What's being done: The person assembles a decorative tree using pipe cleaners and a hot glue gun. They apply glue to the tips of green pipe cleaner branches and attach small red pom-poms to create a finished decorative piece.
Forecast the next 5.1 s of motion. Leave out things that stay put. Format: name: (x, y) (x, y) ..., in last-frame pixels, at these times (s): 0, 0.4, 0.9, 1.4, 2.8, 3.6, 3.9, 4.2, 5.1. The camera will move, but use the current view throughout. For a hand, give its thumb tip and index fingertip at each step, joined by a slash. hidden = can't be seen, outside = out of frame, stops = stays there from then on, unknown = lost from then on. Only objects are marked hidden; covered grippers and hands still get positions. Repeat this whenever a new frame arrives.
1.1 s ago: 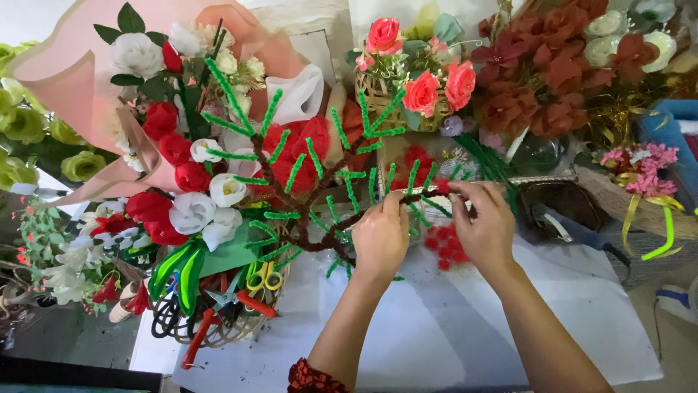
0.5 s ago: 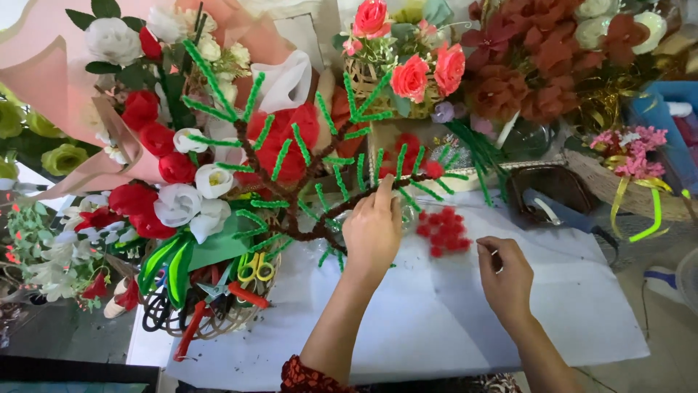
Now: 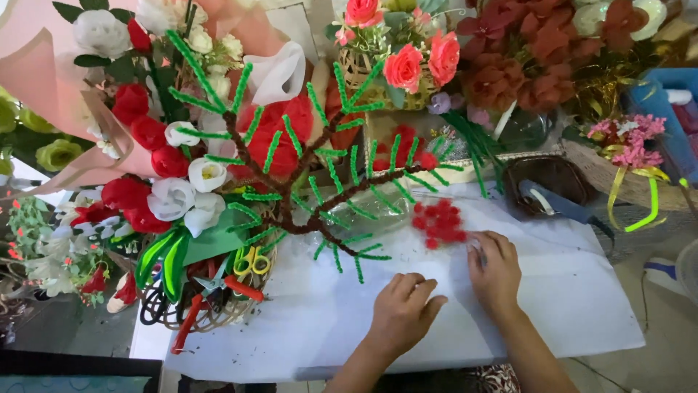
small red pom-pom: (460, 236) (460, 236) (459, 232) (464, 236) (457, 239) (457, 239) (459, 238) (459, 239) (429, 282)
left hand: (442, 294)/(433, 285) (419, 291)/(428, 277) (436, 296)/(431, 277) (432, 297)/(430, 280) (429, 296)/(426, 273) (430, 297)/(429, 278) (431, 297)/(429, 276) (433, 299)/(430, 276) (416, 292)/(426, 274)
right hand: (473, 250)/(470, 236) (464, 254)/(467, 240) (463, 242)/(461, 227) (476, 244)/(473, 230) (467, 248)/(467, 235) (466, 247)/(470, 238) (472, 247)/(473, 234) (473, 245)/(473, 236) (440, 285)/(435, 278)

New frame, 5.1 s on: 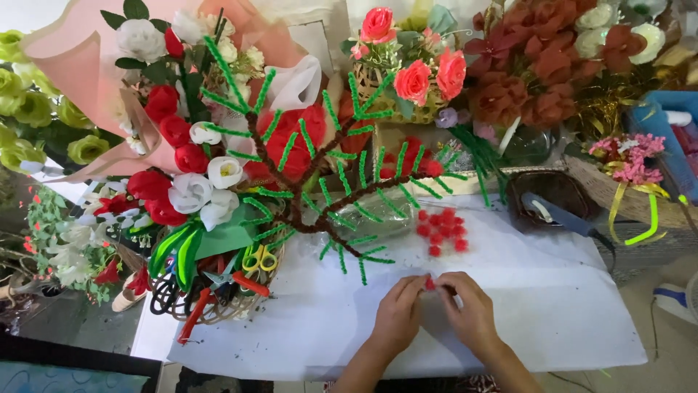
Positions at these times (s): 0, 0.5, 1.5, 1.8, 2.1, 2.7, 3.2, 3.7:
blue hot glue gun: (558, 216) (558, 216) (557, 211) (554, 207) (553, 196) (522, 198) (500, 195) (497, 195)
left hand: (416, 294)/(427, 276) (416, 295)/(424, 285) (420, 291)/(424, 290) stops
right hand: (441, 288)/(436, 281) (435, 292)/(431, 288) (554, 216)/(556, 198) (543, 214)/(559, 215) (552, 205)/(561, 211) (516, 217)/(529, 198) (492, 212)/(508, 206) (491, 211)/(509, 204)

